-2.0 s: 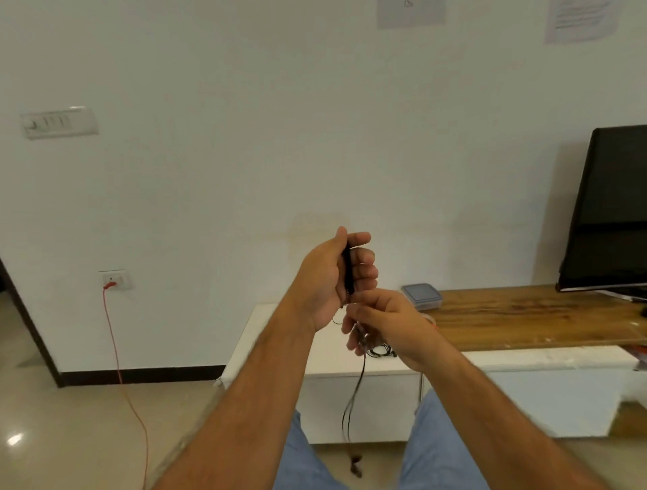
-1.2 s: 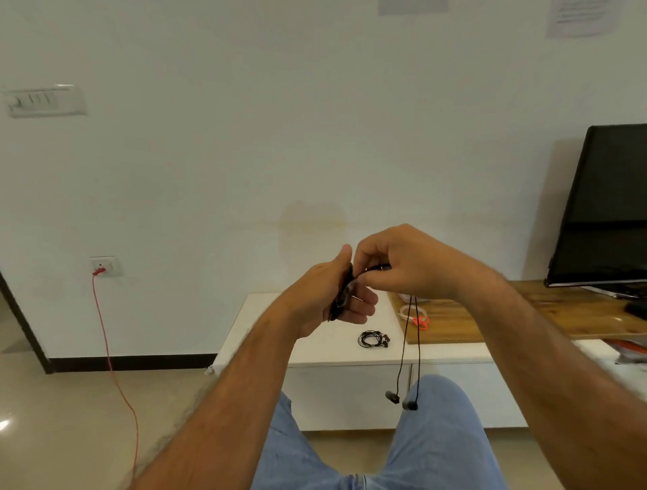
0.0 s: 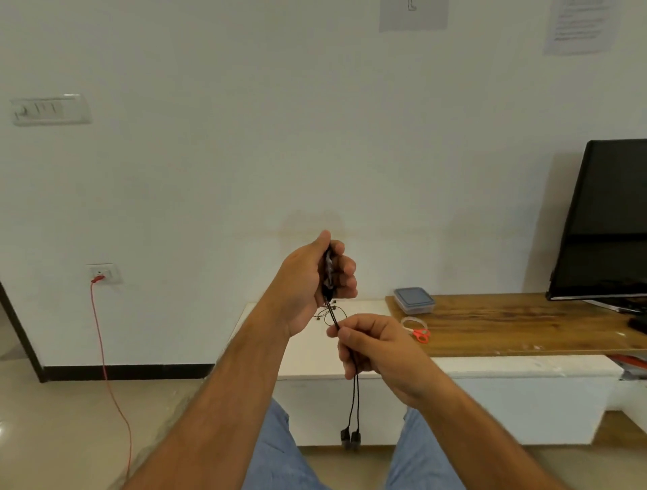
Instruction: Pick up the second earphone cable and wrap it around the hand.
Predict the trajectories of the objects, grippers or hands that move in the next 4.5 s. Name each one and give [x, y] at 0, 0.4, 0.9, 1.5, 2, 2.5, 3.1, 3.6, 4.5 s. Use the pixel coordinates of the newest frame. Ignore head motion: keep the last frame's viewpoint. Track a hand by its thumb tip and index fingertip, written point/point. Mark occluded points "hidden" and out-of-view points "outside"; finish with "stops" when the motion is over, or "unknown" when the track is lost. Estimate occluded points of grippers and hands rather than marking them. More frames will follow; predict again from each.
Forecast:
black earphone cable: [329, 281] [332, 300] [356, 313] [340, 294] [323, 323] [311, 337] [311, 341] [319, 333] [323, 347]
left hand: [327, 231]/[346, 254] [336, 259]/[350, 286] [367, 270]/[370, 311] [343, 273]/[324, 299] [318, 299]/[302, 319] [305, 319]/[295, 333] [310, 327]/[298, 333] [310, 320]/[317, 329] [314, 342]/[316, 345]
right hand: [341, 331]/[328, 337] [355, 321]/[348, 326] [368, 268]/[367, 269] [357, 288]/[346, 295] [330, 327]/[326, 323] [316, 344]/[318, 336] [314, 335]/[312, 340] [323, 326]/[323, 333] [331, 335]/[337, 345]

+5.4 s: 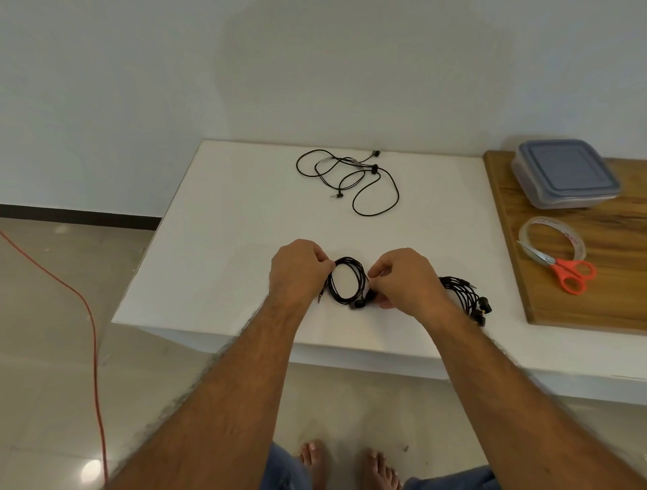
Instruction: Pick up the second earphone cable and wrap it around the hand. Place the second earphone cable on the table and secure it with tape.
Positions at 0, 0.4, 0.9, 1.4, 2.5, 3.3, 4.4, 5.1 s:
orange-handled scissors: [562, 268] [562, 268] [562, 268] [562, 268] [556, 265] [590, 248] [554, 267] [586, 261]
roll of clear tape: [552, 241] [552, 241] [552, 241] [552, 241] [552, 241] [544, 242] [547, 267] [556, 273]
left hand: [328, 262]/[331, 269] [330, 253]/[327, 265] [365, 232]/[361, 247] [489, 256]/[484, 248] [536, 249]/[531, 249] [524, 248]/[530, 249] [491, 264]/[493, 269] [485, 281]/[486, 288]
right hand: [375, 282]/[368, 280] [389, 274]/[378, 279] [436, 259]/[433, 259] [586, 275]/[583, 267] [574, 270]/[571, 254] [587, 260]/[595, 241] [541, 286]/[562, 273] [578, 269]/[589, 264]

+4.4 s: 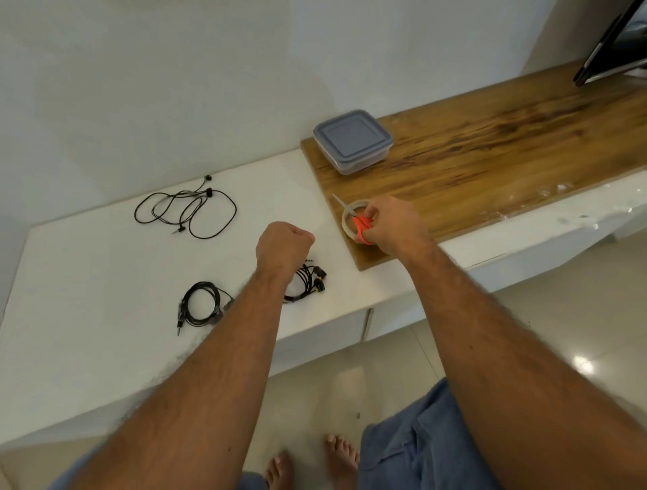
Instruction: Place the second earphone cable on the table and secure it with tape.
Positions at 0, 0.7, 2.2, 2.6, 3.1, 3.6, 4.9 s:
orange-handled scissors: [358, 219] [371, 207] [354, 256] [357, 253] [362, 248] [359, 234] [368, 232]
left hand: [308, 237]/[310, 241] [310, 253]/[312, 259] [317, 248]/[317, 251] [316, 245]/[316, 250] [318, 241]/[322, 242] [313, 224]/[320, 225] [217, 291]/[219, 292]
right hand: [352, 238]/[364, 221] [363, 215]/[372, 208] [347, 264]/[351, 268] [348, 260]/[351, 264] [354, 258]/[360, 257] [361, 239]/[366, 238] [215, 293]/[221, 263]

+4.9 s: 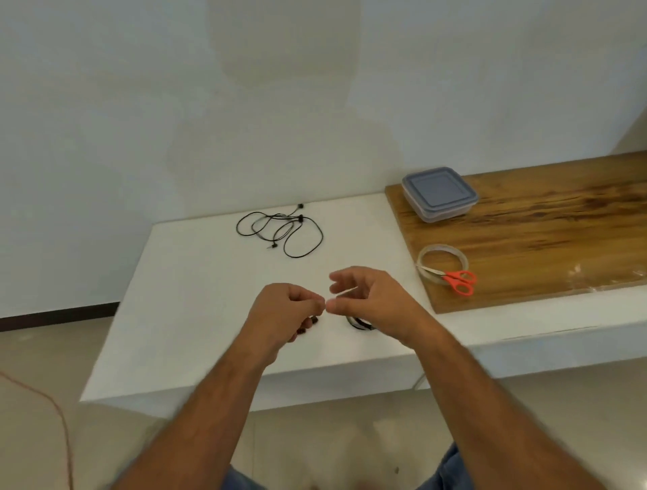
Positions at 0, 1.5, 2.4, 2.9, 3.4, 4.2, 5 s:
black earphone cable: [307, 324] [308, 321] [286, 318] [299, 320] [308, 315] [319, 298] [303, 302]
strip of clear tape: [343, 293] hidden hidden [280, 273] [296, 264] hidden [312, 283]
left hand: [322, 304]/[323, 305] [308, 304]/[294, 304] [287, 315]/[278, 322] [304, 314]/[301, 324] [310, 300]/[312, 309] [309, 290]/[319, 303] [294, 288]/[300, 308]
right hand: [324, 305]/[326, 281] [350, 264]/[349, 268] [313, 286]/[313, 284] [289, 280]/[286, 280] [300, 268]/[298, 267] [326, 252]/[323, 252] [317, 282]/[315, 286]

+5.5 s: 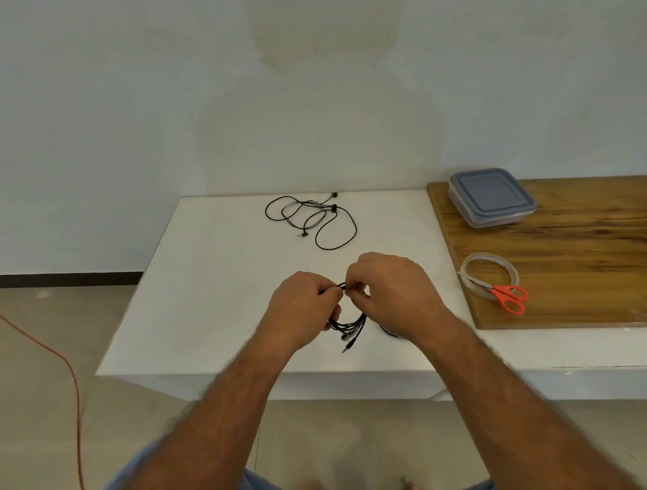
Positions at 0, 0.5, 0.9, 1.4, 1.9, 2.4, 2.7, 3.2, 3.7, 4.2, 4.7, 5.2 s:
black earphone cable: [346, 308] [345, 311] [342, 313] [342, 310] [333, 318] [345, 326] [347, 321] [348, 319] [347, 313] [346, 313] [346, 313] [354, 316]
strip of clear tape: [344, 287] hidden hidden hidden [336, 296] [350, 306] hidden hidden hidden [349, 299] [349, 299] hidden
left hand: [334, 289]/[338, 315] [333, 288]/[337, 312] [338, 290]/[339, 306] [339, 285]/[342, 297] [324, 293]/[330, 302] [338, 301]/[343, 313] [346, 299]/[351, 310] [351, 303]/[354, 305] [344, 293]/[347, 300] [341, 291]/[346, 299] [340, 291]/[344, 299] [350, 299]/[355, 307]
right hand: [347, 281]/[349, 288] [343, 291]/[334, 276] [346, 290]/[347, 296] [342, 285]/[345, 290] [340, 287]/[328, 277] [347, 281]/[333, 269] [349, 287]/[336, 277] [352, 299]/[343, 280] [361, 284]/[358, 286] [356, 303]/[351, 284] [356, 285]/[356, 277] [357, 287]/[356, 292]

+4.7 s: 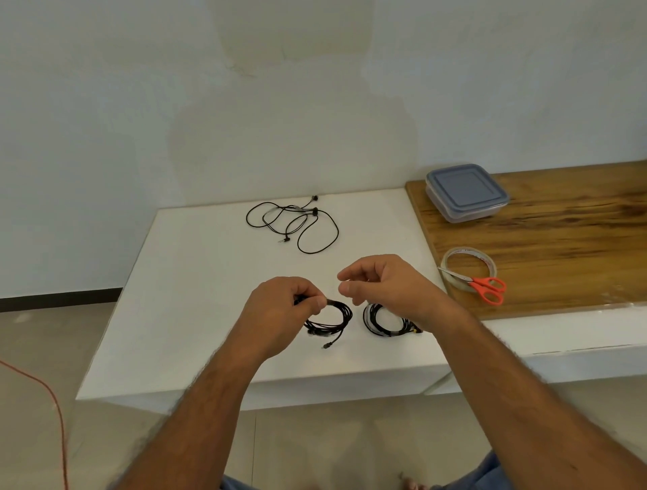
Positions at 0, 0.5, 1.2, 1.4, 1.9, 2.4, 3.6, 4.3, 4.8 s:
black earphone cable: [330, 316] [337, 318] [346, 314] [348, 315] [335, 314] [327, 316] [330, 325] [338, 321] [332, 319]
left hand: [322, 295]/[327, 302] [332, 302]/[338, 310] [347, 296]/[351, 298] [348, 299]/[351, 301] [329, 290]/[328, 300] [315, 294]/[318, 305] [324, 306]/[323, 312] [333, 303]/[332, 311] [328, 301]/[325, 307]
right hand: [338, 287]/[337, 279] [339, 289]/[338, 295] [338, 294]/[340, 304] [343, 298]/[343, 308] [338, 287]/[333, 288] [336, 294]/[324, 294] [331, 291]/[327, 296] [341, 293]/[342, 292] [335, 303]/[328, 305]

